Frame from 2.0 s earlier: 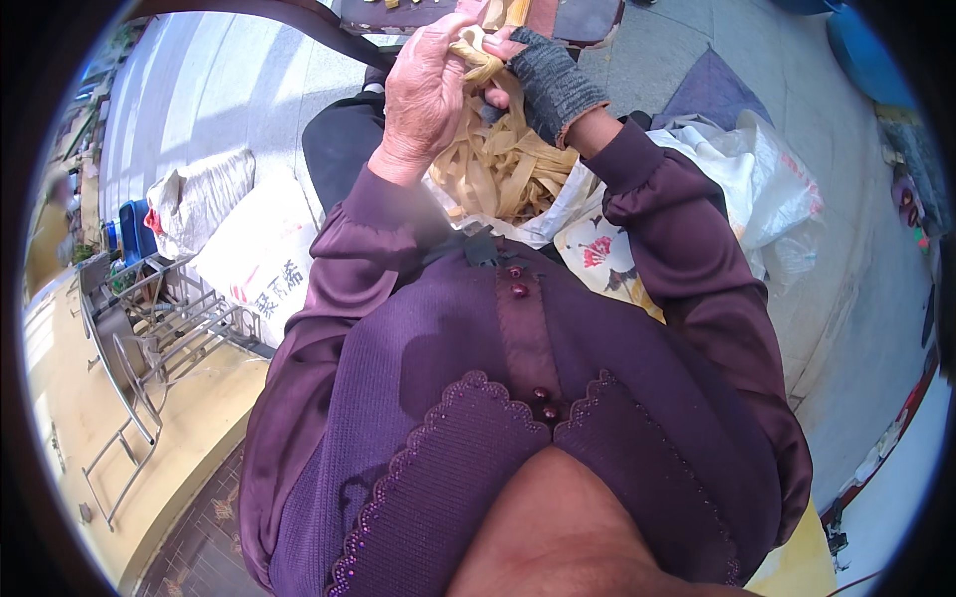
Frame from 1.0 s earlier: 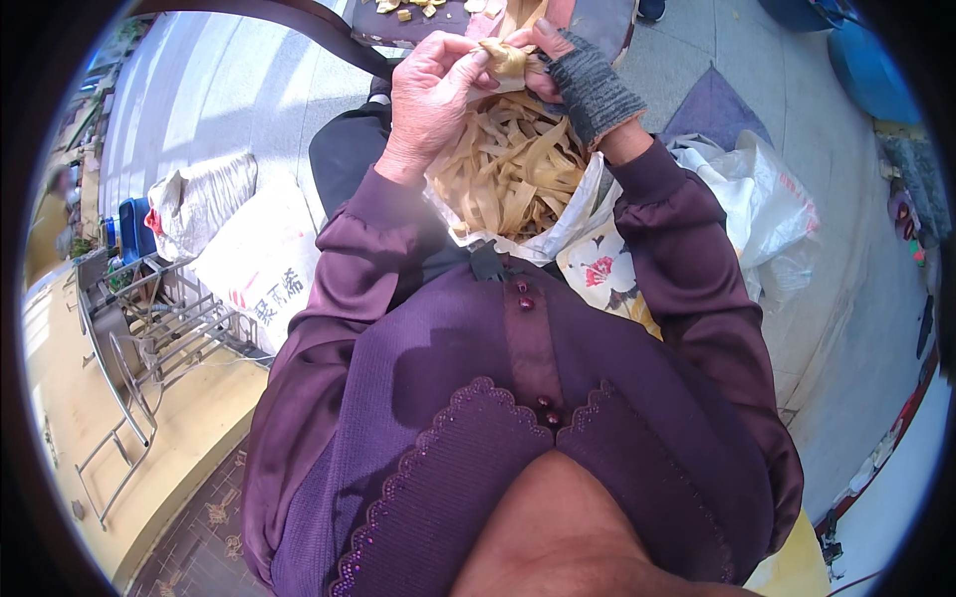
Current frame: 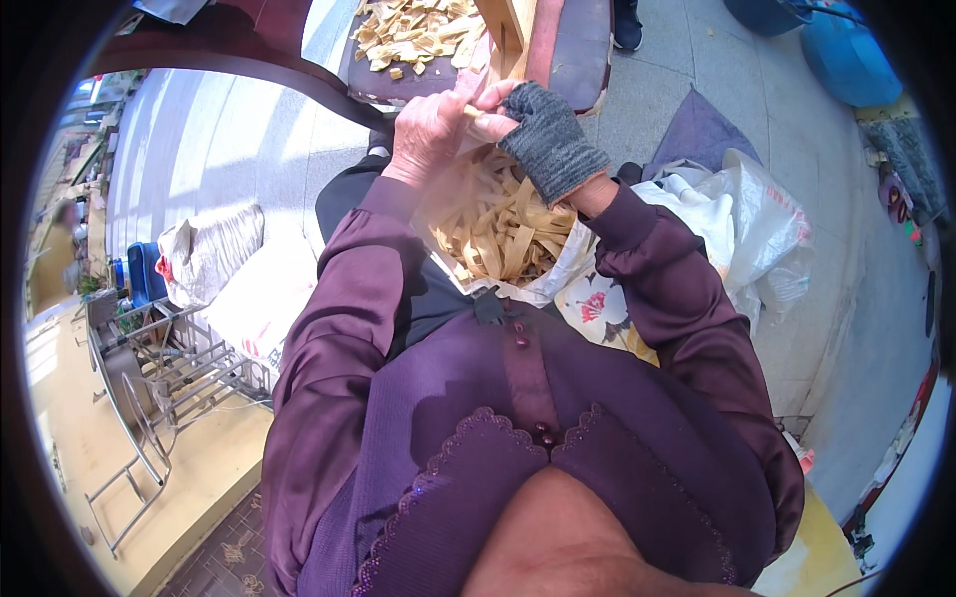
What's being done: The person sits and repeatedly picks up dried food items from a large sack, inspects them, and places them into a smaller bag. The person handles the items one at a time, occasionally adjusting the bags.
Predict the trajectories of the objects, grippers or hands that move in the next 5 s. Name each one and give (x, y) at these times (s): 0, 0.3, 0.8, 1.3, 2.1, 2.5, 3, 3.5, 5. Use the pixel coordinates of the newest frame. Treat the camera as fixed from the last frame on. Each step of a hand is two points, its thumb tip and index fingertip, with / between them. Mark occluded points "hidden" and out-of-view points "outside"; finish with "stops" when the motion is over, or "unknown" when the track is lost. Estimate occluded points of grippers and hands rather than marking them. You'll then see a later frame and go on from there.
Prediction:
long tan dried food strip: (475, 113) (502, 62) (512, 64) (448, 166) (476, 152) (473, 129) (471, 123) (496, 116) (510, 57)
left hand: (465, 113)/(469, 97) (472, 61)/(482, 53) (493, 65)/(479, 62) (492, 157)/(509, 153) (458, 141)/(477, 120) (464, 131)/(483, 127) (465, 126)/(479, 116) (459, 133)/(464, 120) (486, 57)/(484, 68)
right hand: (482, 118)/(488, 105) (518, 66)/(538, 65) (523, 63)/(536, 60) (468, 166)/(470, 151) (481, 139)/(477, 130) (480, 151)/(479, 127) (480, 120)/(491, 130) (526, 78)/(535, 97) (519, 60)/(533, 62)

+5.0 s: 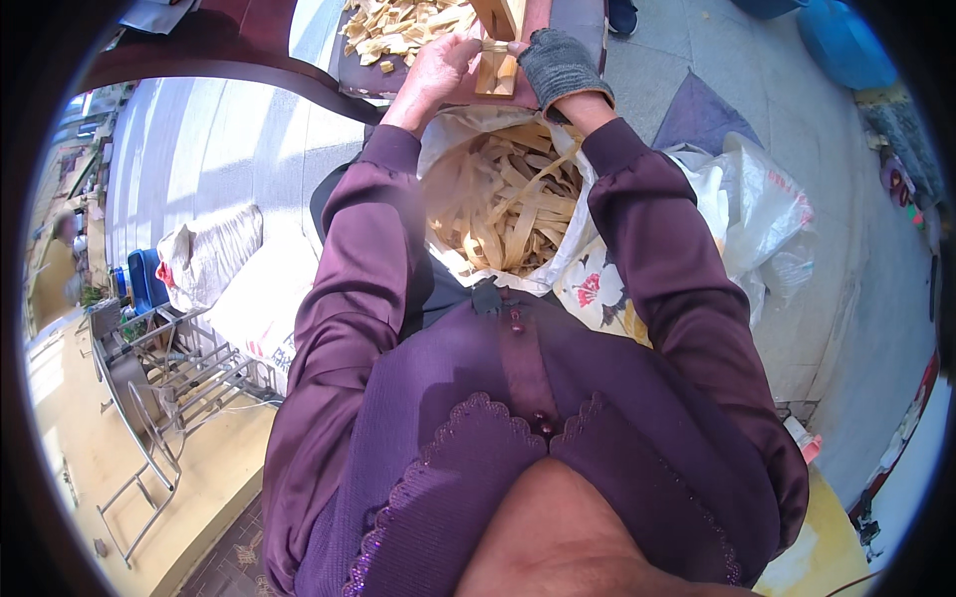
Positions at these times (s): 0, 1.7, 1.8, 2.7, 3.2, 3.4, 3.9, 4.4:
long tan dried food strip: (497, 46) (454, 122) (450, 129) (465, 116) (473, 218) (455, 232) (478, 73) (490, 38)
left hand: (473, 48)/(471, 58) (448, 129)/(457, 114) (447, 128)/(451, 111) (449, 146)/(432, 117) (479, 234)/(465, 233) (434, 247)/(417, 243) (456, 86)/(467, 86) (466, 39)/(474, 49)
right hand: (507, 49)/(521, 50) (464, 136)/(461, 116) (462, 138)/(459, 124) (485, 97)/(500, 105) (471, 239)/(478, 214) (466, 241)/(474, 225) (498, 86)/(514, 79) (500, 37)/(524, 42)

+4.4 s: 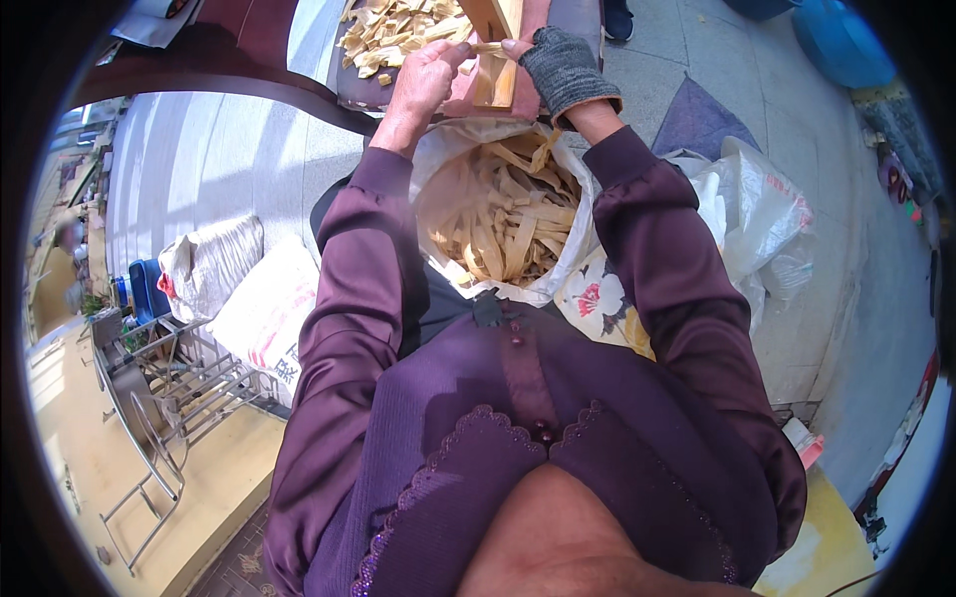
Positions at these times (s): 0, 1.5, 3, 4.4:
long tan dried food strip: (488, 48) (461, 149) (465, 128) (485, 44)
left hand: (464, 50)/(472, 59) (454, 150)/(460, 128) (441, 147)/(424, 121) (458, 45)/(467, 44)
right hand: (498, 47)/(522, 52) (468, 138)/(463, 155) (493, 108)/(502, 117) (504, 43)/(523, 46)

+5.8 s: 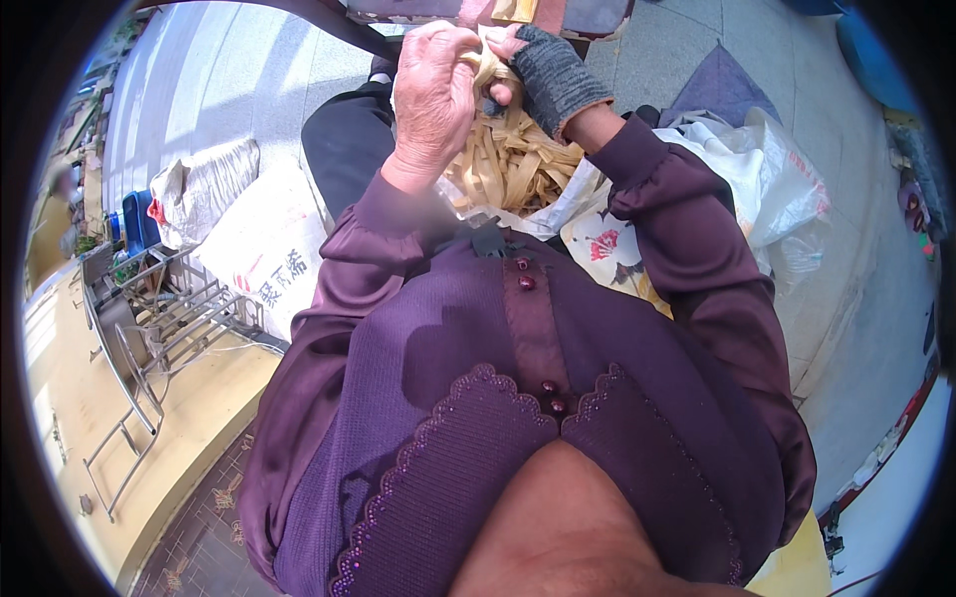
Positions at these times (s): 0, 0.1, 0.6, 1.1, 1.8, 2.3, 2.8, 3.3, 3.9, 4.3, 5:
long tan dried food strip: (487, 64) (489, 71) (480, 35) (488, 23) (489, 62) (474, 33) outside outside (468, 49) (479, 65) (472, 42)
left hand: (470, 62)/(485, 44) (468, 60)/(486, 35) (471, 39)/(486, 29) (497, 39)/(496, 26) (478, 70)/(488, 40) (458, 34)/(462, 22) outside (476, 23)/(476, 11) (491, 60)/(512, 53) (469, 54)/(483, 23) (467, 34)/(471, 24)
right hand: (494, 42)/(483, 48) (491, 40)/(480, 53) (496, 54)/(483, 32) (512, 15)/(520, 32) (478, 59)/(501, 64) (478, 46)/(498, 44) outside outside (479, 69)/(473, 57) (486, 45)/(474, 61) (485, 44)/(476, 58)

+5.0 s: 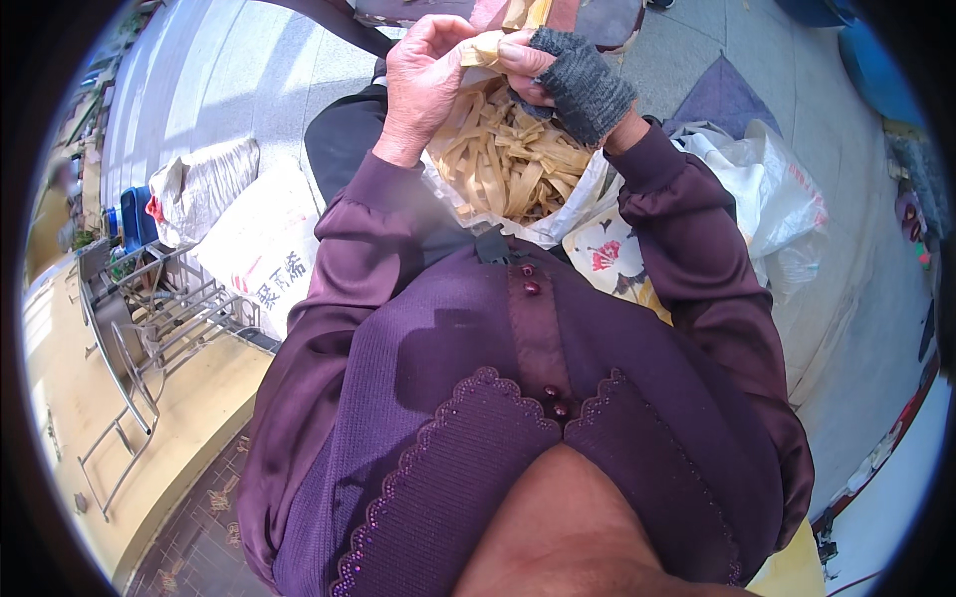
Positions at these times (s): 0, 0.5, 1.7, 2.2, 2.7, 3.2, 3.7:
long tan dried food strip: (484, 51) (516, 29) (461, 31) (472, 49) (481, 36) (500, 44) (488, 46)
left hand: (478, 43)/(483, 32) (462, 33)/(468, 24) (405, 47)/(402, 37) (440, 15)/(467, 20) (491, 48)/(517, 41) (485, 44)/(493, 28) (485, 46)/(505, 40)
right hand: (497, 54)/(487, 67) (578, 1)/(559, 16) (519, 38)/(525, 44) (485, 72)/(492, 65) (500, 57)/(500, 41) (514, 48)/(507, 28) (498, 72)/(481, 48)

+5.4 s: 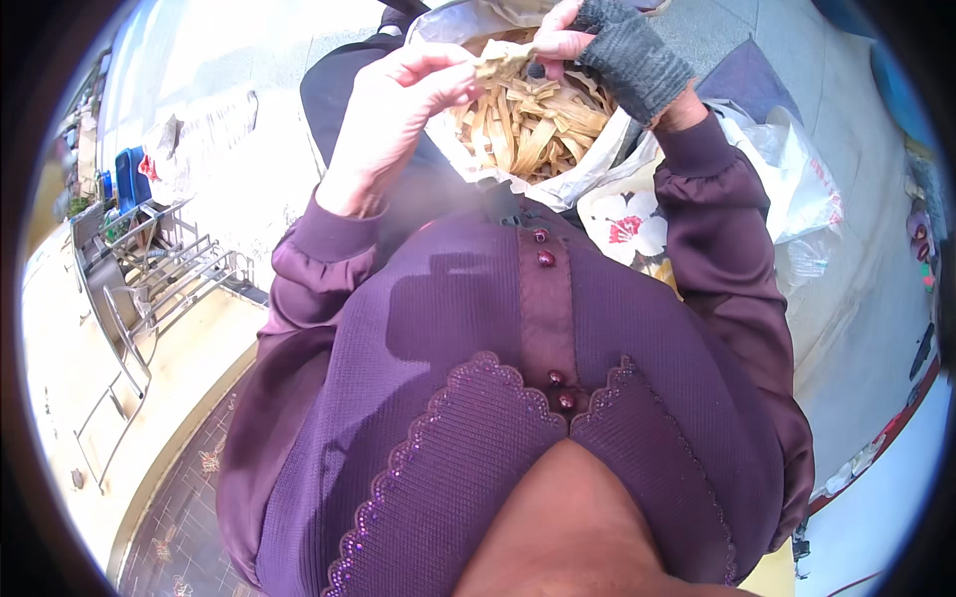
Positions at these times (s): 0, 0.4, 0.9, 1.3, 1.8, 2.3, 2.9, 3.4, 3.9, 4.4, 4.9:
long tan dried food strip: (505, 58) (503, 54) (489, 85) (480, 40) (482, 33) (514, 48) (496, 61) (511, 51) (502, 46) (501, 46) (479, 90)
left hand: (463, 72)/(472, 67) (491, 65)/(495, 72) (470, 58)/(473, 82) (442, 65)/(451, 79) (495, 69)/(513, 71) (489, 51)/(487, 34) (487, 80)/(491, 51) (495, 93)/(516, 64) (490, 90)/(498, 65) (474, 66)/(480, 48) (454, 98)/(451, 87)
right hand: (550, 36)/(551, 43) (498, 61)/(472, 50) (496, 68)/(494, 78) (526, 30)/(512, 41) (525, 24)/(517, 4) (517, 54)/(517, 32) (514, 62)/(515, 41) (509, 82)/(512, 60) (500, 78)/(508, 63) (521, 53)/(517, 18) (510, 105)/(499, 87)

